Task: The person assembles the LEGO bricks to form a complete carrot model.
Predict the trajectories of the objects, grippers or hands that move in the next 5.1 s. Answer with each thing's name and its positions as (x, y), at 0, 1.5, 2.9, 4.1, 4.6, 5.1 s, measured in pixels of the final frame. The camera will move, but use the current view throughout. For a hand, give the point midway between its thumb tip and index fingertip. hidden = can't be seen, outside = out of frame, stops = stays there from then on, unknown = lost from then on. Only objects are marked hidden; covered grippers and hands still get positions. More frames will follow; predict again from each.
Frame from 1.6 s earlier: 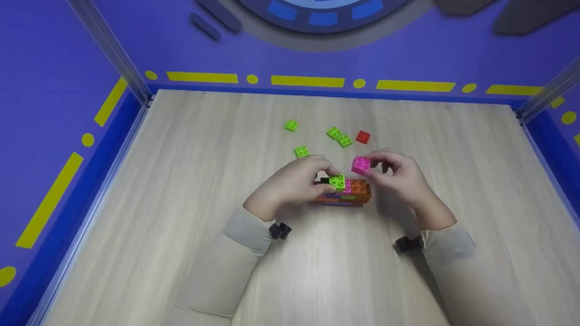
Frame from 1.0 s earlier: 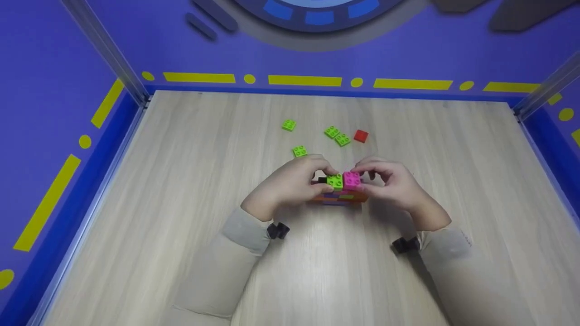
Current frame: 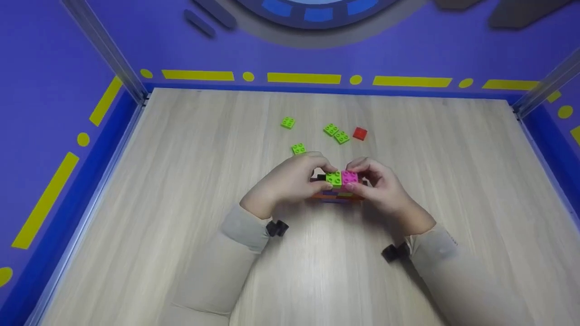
lime green LEGO plate: (298, 149) (298, 149) (298, 149) (296, 153) (303, 153) (319, 159)
left hand: (336, 183) (341, 184) (301, 144) (299, 159) (308, 159) (326, 166)

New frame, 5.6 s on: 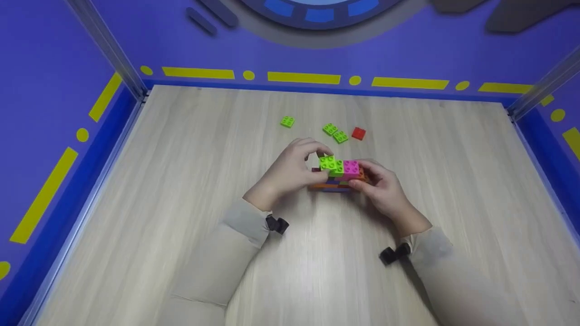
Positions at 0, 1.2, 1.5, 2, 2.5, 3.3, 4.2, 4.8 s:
pink LEGO brick: (352, 168) (351, 168) (351, 167) (350, 168) (351, 168) (351, 168) (344, 158) (344, 158)
right hand: (352, 175) (352, 176) (352, 175) (352, 176) (352, 176) (368, 151) (362, 143) (360, 145)

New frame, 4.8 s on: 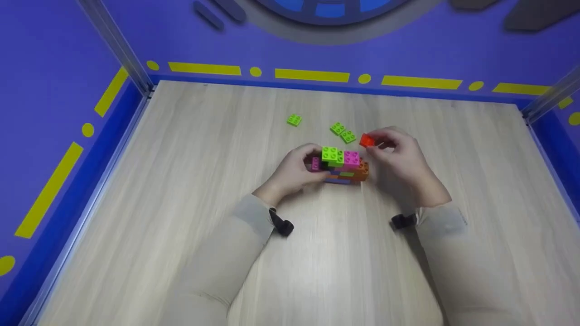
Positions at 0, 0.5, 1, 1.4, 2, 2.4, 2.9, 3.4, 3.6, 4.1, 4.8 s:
red LEGO plate: (367, 140) (366, 146) (361, 153) stops
left hand: (332, 168) (330, 168) (331, 168) (332, 167) (331, 168) (331, 169) (332, 169) (312, 144) (305, 133) (301, 125) (299, 129)
right hand: (369, 145) (367, 150) (363, 158) (360, 160) (359, 159) (357, 159) (360, 164) (356, 169) stops

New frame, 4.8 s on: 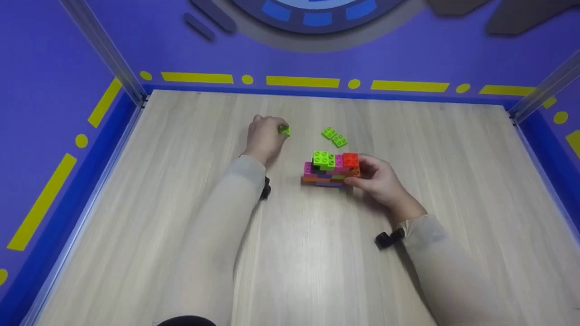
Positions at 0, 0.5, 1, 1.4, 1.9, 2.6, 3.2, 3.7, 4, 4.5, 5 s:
lime green LEGO plate: (285, 130) (300, 126) (318, 131) (333, 146) (337, 156) stops
left hand: (291, 135) (305, 130) (325, 136) (338, 150) (343, 160) (344, 159) (343, 161) (342, 162) (342, 163) (342, 163) (333, 141)

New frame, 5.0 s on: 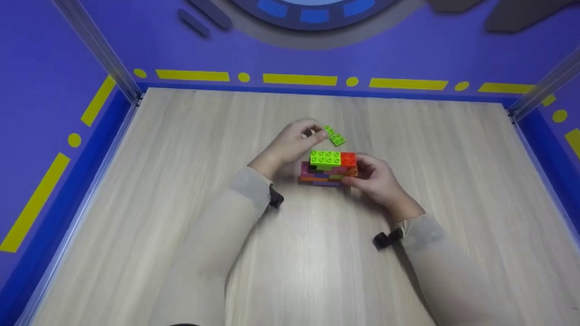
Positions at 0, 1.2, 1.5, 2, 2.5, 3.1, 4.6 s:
lime green LEGO plate: (328, 130) (318, 135) (314, 138) (298, 139) (293, 142) (305, 150) (310, 153)
left hand: (330, 140) (321, 141) (320, 143) (307, 145) (304, 145) (315, 155) (323, 160)

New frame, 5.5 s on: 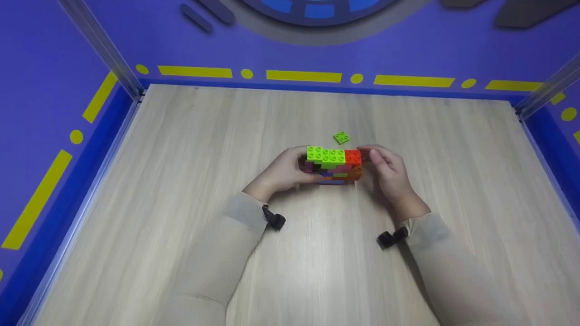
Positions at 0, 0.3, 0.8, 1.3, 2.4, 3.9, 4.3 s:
lime green LEGO plate: (341, 138) (341, 138) (344, 142) (353, 146) (366, 150) (361, 153) (361, 153)
right hand: (366, 153) (363, 149) (349, 150) (356, 151) (366, 156) (360, 158) (360, 159)

